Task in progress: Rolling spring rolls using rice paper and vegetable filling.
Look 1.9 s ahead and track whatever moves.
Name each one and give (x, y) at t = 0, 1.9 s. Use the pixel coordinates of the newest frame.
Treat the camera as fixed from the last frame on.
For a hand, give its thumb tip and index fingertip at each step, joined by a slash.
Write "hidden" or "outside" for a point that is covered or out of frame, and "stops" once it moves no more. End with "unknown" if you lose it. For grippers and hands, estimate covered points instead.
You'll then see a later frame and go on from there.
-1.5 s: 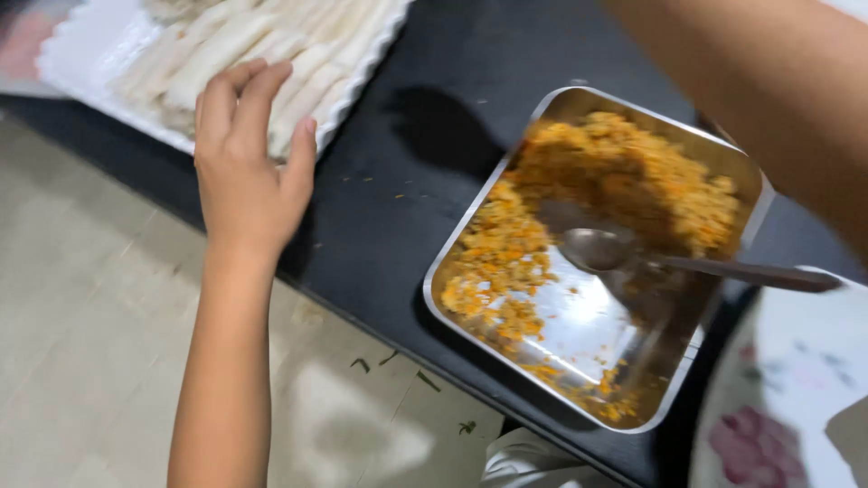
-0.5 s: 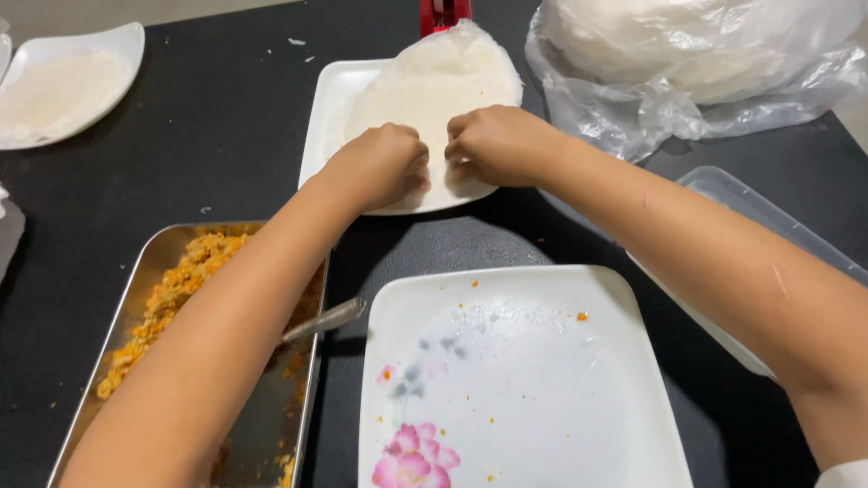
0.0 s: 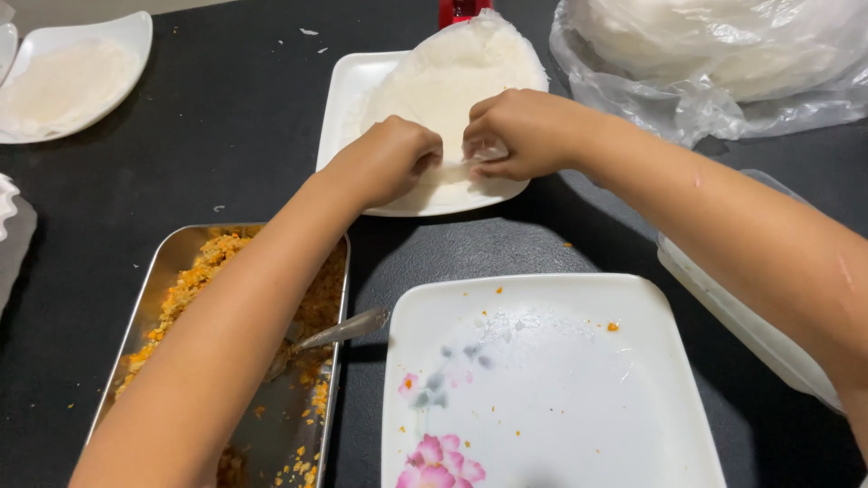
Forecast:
left hand: (424, 164)/(431, 165) outside/(427, 11)
right hand: (482, 175)/(475, 155) (487, 56)/(484, 37)

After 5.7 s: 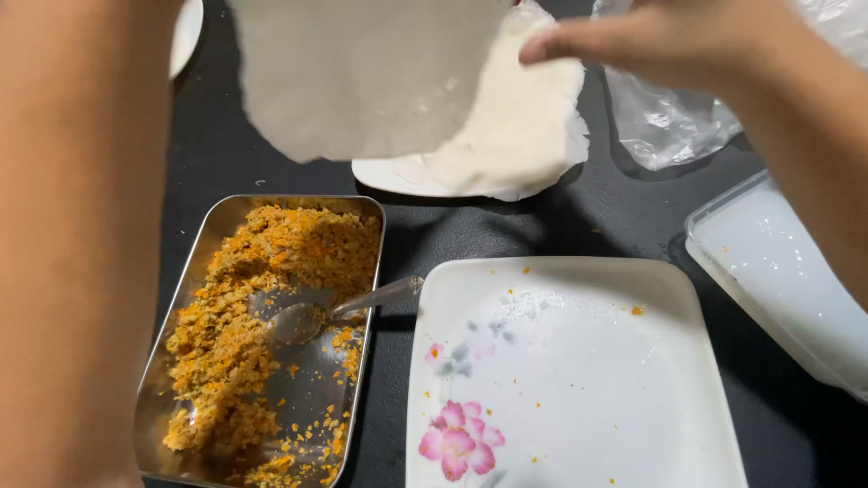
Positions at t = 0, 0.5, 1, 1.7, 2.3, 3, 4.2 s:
round white rice paper wrapper: hidden (644, 124) (587, 118) (542, 327) (550, 308) stops
metal spoon: (342, 310) (342, 310) (342, 310) (342, 310) (270, 268) (229, 245) (600, 312)
portion of orange vegetable filling: hidden hidden hidden hidden hidden (214, 272) (537, 298)
right hand: (530, 85)/(538, 19) (603, 59)/(616, 44) (660, 222)/(630, 193) (669, 343)/(631, 331) (363, 257)/(347, 225) (304, 227)/(294, 224) (676, 343)/(645, 310)

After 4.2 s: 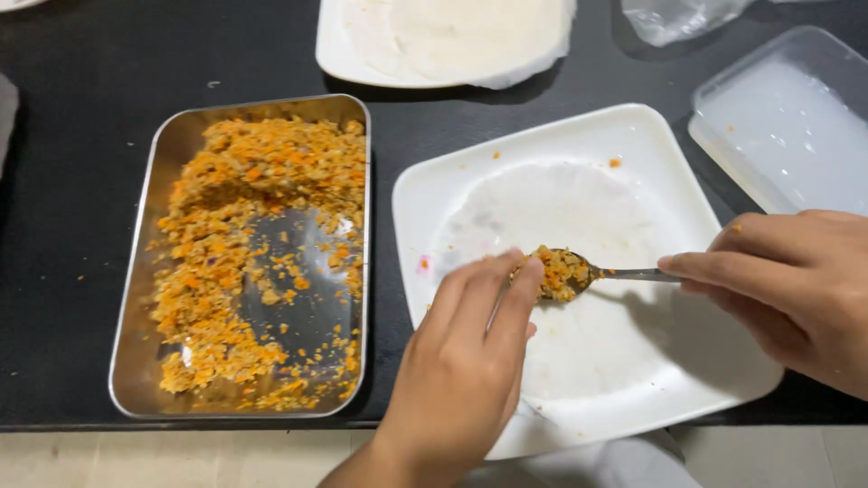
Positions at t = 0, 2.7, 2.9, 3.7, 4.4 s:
metal spoon: (617, 274) hidden (458, 251) (241, 218) (309, 196)
portion of orange vegetable filling: (553, 274) (565, 334) stops
left hand: (512, 330)/(532, 266) (576, 334)/(567, 311) (579, 341)/(574, 312) (592, 337)/(582, 315) (587, 356)/(578, 338)

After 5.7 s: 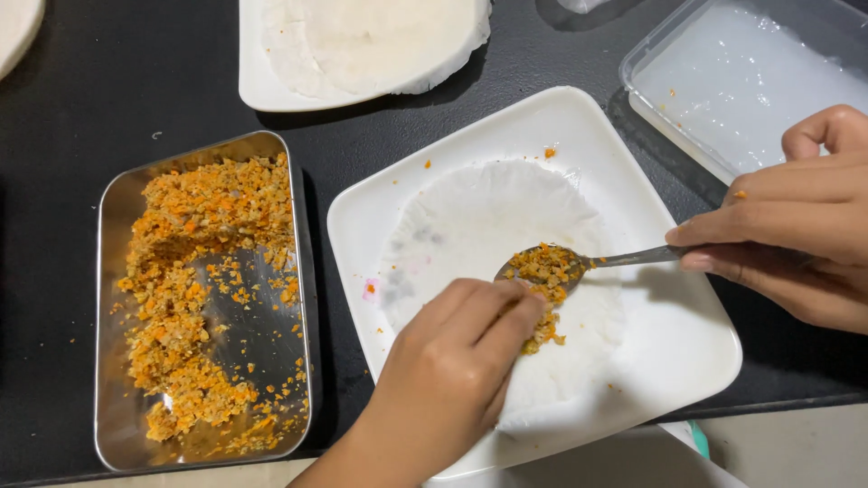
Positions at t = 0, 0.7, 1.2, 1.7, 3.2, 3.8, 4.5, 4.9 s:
metal spoon: (624, 259) (615, 257) (594, 273) (574, 181) (673, 222) (657, 234) (641, 268) (647, 174)
portion of orange vegetable filling: (540, 323) (516, 322) (512, 325) (497, 319) (537, 340) (520, 324) (525, 321) (528, 318)
left hand: (509, 346)/(536, 301) (460, 361)/(503, 301) (460, 376)/(493, 329) (470, 368)/(485, 315) (539, 368)/(543, 300) (512, 368)/(513, 322) (526, 358)/(547, 317) (527, 380)/(539, 356)
right hand: (684, 279)/(675, 242) (694, 281)/(683, 243) (679, 291)/(663, 257) (656, 187)/(654, 159) (773, 230)/(770, 229) (757, 243)/(766, 233) (709, 279)/(720, 250) (735, 173)/(740, 166)

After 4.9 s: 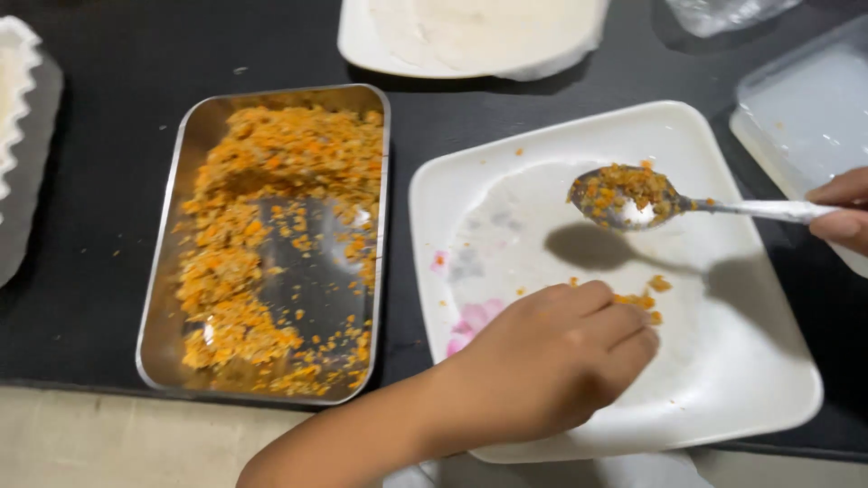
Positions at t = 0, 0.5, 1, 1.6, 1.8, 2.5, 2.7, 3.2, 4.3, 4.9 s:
round white rice paper wrapper: (576, 285) (576, 285) (576, 285) (576, 285) (576, 285) (583, 265) (581, 252) (569, 248) (560, 243) (555, 241)
metal spoon: (712, 206) (380, 189) (352, 197) stops
portion of orange vegetable filling: (632, 305) (670, 301) (640, 310) (641, 299) (602, 314) (602, 314) (599, 318) (585, 314) (579, 300) (569, 275)
left hand: (617, 364)/(634, 344) (641, 345)/(625, 333) (623, 377)/(627, 270) (641, 337)/(648, 289) (578, 351)/(578, 321) (535, 409)/(551, 371) (551, 381)/(545, 356) (518, 326)/(533, 290) (540, 339)/(543, 312) (505, 300)/(525, 253)
right hand: (804, 222)/(806, 216) (413, 186)/(403, 161) (713, 326)/(683, 260) (695, 325)/(672, 293) (724, 362)/(689, 322) (669, 412)/(659, 368) (666, 373)/(651, 340) (630, 302)/(612, 262) (636, 318)/(595, 291) (637, 281)/(599, 251)

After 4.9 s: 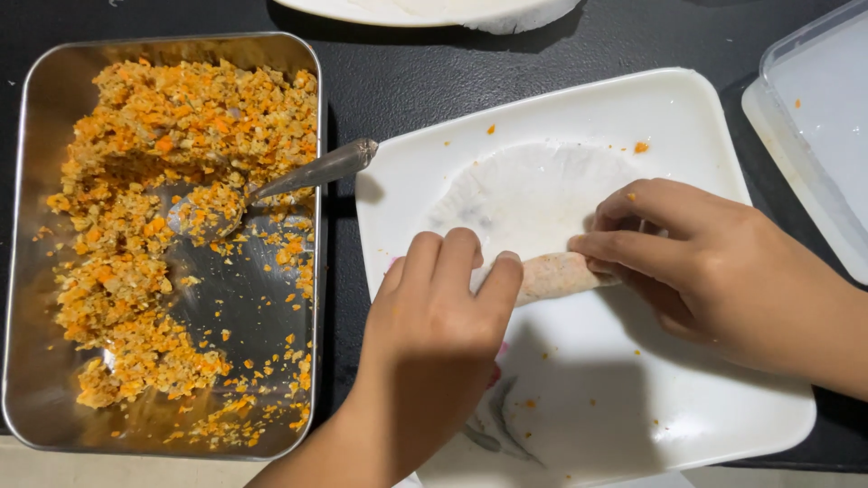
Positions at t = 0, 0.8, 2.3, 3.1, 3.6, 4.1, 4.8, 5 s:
round white rice paper wrapper: (540, 251) (547, 249) (547, 328) (519, 367) (535, 379) (548, 365) (556, 331) (574, 330)
portion of orange vegetable filling: (549, 277) (550, 278) (554, 361) (535, 367) (554, 374) (561, 366) (562, 355) (579, 356)
left hand: (478, 316)/(502, 260) (480, 357)/(497, 291) (494, 395)/(513, 344) (481, 437)/(471, 399) (525, 446)/(497, 392) (504, 430)/(487, 379) (535, 426)/(505, 356) (548, 403)/(545, 349)
right hand: (625, 282)/(584, 249) (654, 292)/(618, 258) (649, 398)/(594, 356) (495, 325)/(438, 295) (468, 362)/(433, 352) (492, 346)/(482, 358) (668, 413)/(649, 366) (689, 421)/(654, 359)

